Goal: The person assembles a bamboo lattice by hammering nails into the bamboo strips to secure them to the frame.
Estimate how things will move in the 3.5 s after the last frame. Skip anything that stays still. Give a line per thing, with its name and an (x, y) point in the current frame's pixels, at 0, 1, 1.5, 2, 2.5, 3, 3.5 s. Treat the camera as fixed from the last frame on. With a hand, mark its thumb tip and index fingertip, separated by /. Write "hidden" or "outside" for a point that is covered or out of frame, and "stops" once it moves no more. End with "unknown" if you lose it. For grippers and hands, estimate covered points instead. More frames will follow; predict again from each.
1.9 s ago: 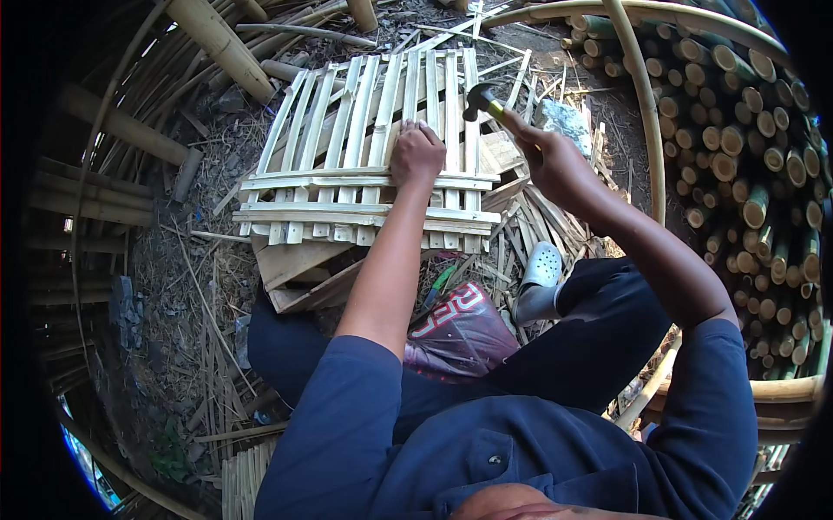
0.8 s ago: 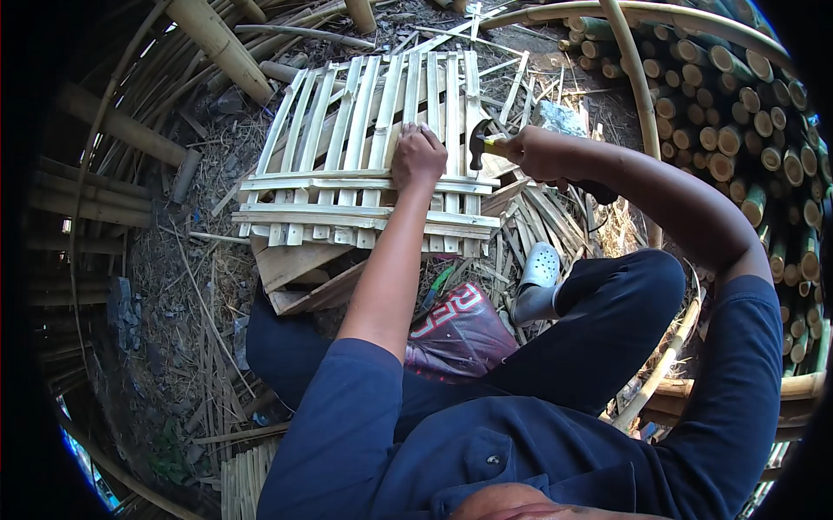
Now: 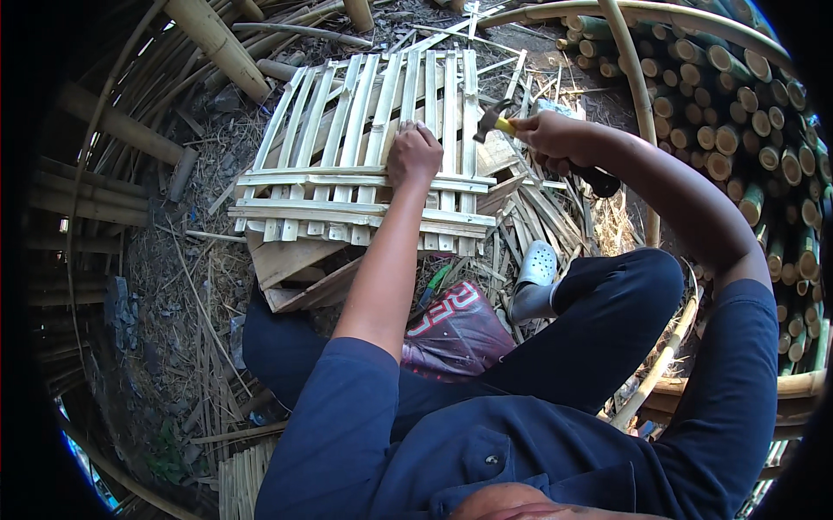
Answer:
claw hammer with yellow and black handle: (513, 129) (491, 139) (509, 133) (491, 162) (498, 168) (503, 172) (507, 151)
right hand: (519, 134)/(508, 129) (507, 152)/(493, 140) (524, 152)/(517, 131) (502, 170)/(503, 174) (509, 179)/(521, 187) (519, 185)/(519, 183) (515, 168)/(519, 176)

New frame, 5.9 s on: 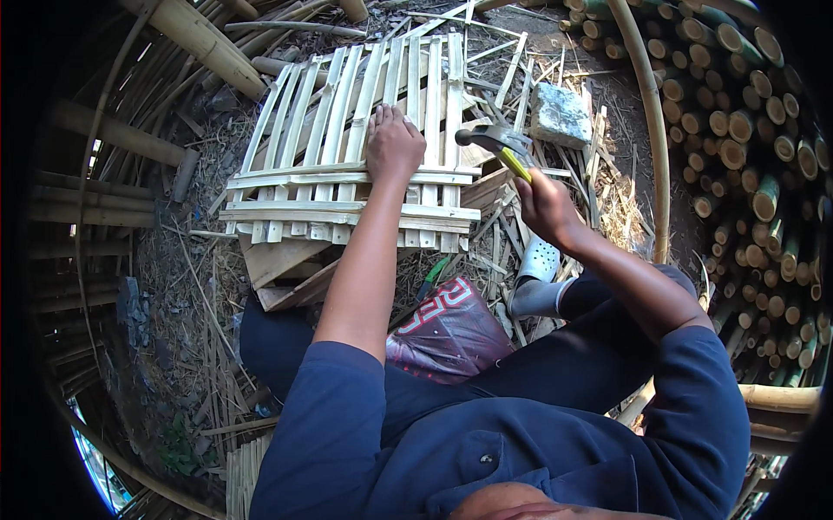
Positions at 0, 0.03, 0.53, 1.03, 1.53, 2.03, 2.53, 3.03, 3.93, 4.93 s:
claw hammer with yellow and black handle: (515, 164) (524, 162) (517, 166) (509, 180) (484, 146) (457, 137) (474, 133) (490, 155) (450, 140) (448, 144)
right hand: (518, 182)/(526, 190) (519, 182)/(528, 190) (521, 186)/(524, 187) (511, 196)/(521, 199) (470, 173)/(489, 175) (446, 166)/(462, 168) (473, 149)/(492, 167) (500, 169)/(524, 177) (447, 166)/(468, 170) (452, 168)/(465, 166)

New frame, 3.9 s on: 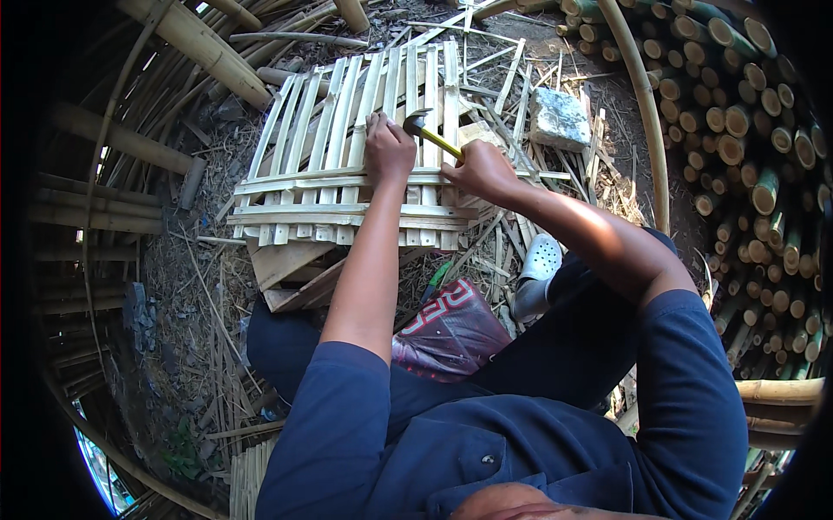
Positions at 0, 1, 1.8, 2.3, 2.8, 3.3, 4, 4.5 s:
claw hammer with yellow and black handle: (446, 146) (445, 150) (484, 156) (494, 171) (499, 169) (511, 158) (457, 152) (454, 149)
left hand: (389, 120)/(383, 114) (390, 120)/(385, 116) (397, 132)/(385, 121) stops
right hand: (444, 170)/(465, 174) (449, 172)/(462, 171) (494, 170)/(514, 178) (505, 184)/(522, 185) (500, 180)/(517, 186) (504, 175)/(521, 175) (452, 177)/(450, 168) (443, 172)/(450, 171)

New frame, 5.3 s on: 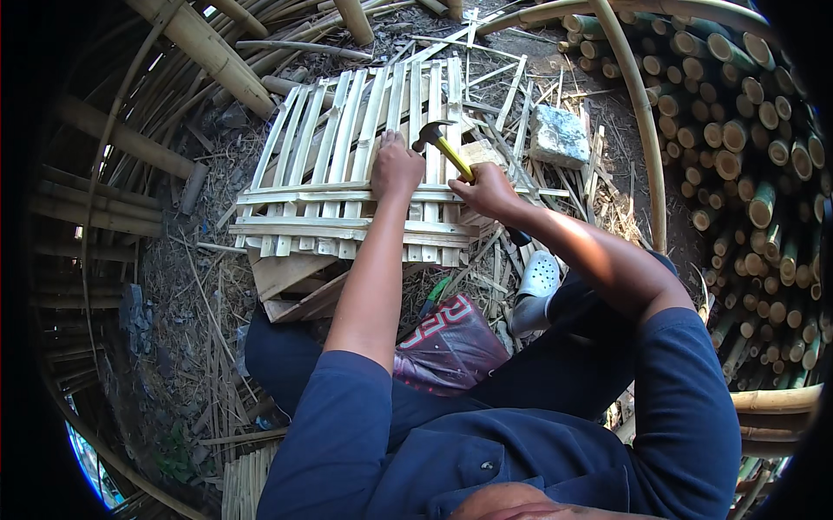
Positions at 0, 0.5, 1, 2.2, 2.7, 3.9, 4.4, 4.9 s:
claw hammer with yellow and black handle: (458, 161) (457, 160) (490, 177) (492, 171) (494, 169) (511, 187) (513, 184) (492, 187)
right hand: (452, 185)/(461, 188) (453, 178)/(463, 187) (502, 190)/(519, 198) (496, 190)/(515, 192) (496, 192)/(517, 194) (505, 204)/(519, 205) (503, 201)/(519, 199) (498, 201)/(511, 208)

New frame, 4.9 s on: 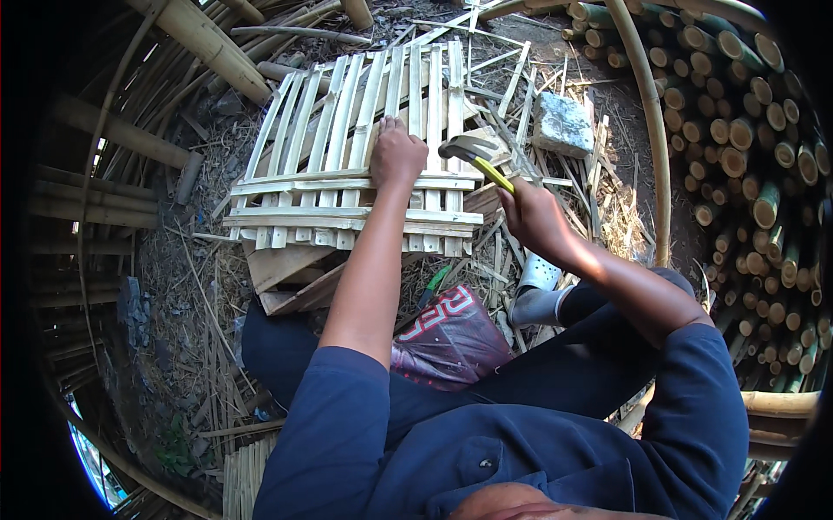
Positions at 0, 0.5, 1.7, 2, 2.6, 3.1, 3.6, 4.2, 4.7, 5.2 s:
claw hammer with yellow and black handle: (496, 175) (459, 150) (454, 145) (456, 143) (455, 144) (481, 133) (458, 143) (448, 149) (451, 148) (443, 147)
right hand: (501, 190)/(515, 197) (447, 176)/(460, 172) (447, 171)/(459, 174) (448, 170)/(462, 177) (447, 166)/(461, 173) (445, 172)/(486, 175) (446, 170)/(479, 171) (451, 170)/(473, 176) (442, 169)/(477, 177) (445, 167)/(466, 175)

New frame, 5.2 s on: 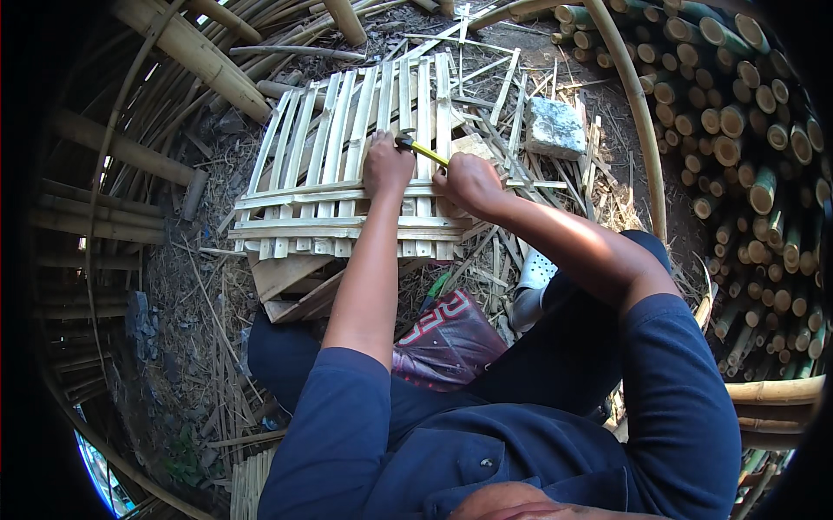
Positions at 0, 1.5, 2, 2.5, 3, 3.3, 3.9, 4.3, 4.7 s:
claw hammer with yellow and black handle: (433, 157) (462, 135) (462, 140) (460, 148) (466, 143) (465, 141) (454, 127) (447, 154) (447, 154)
right hand: (436, 176)/(458, 182) (464, 149)/(490, 164) (474, 156)/(502, 166) (466, 158)/(501, 168) (459, 144)/(496, 153) (466, 131)/(505, 146) (445, 156)/(457, 157) (438, 181)/(453, 182) (435, 182)/(445, 182)

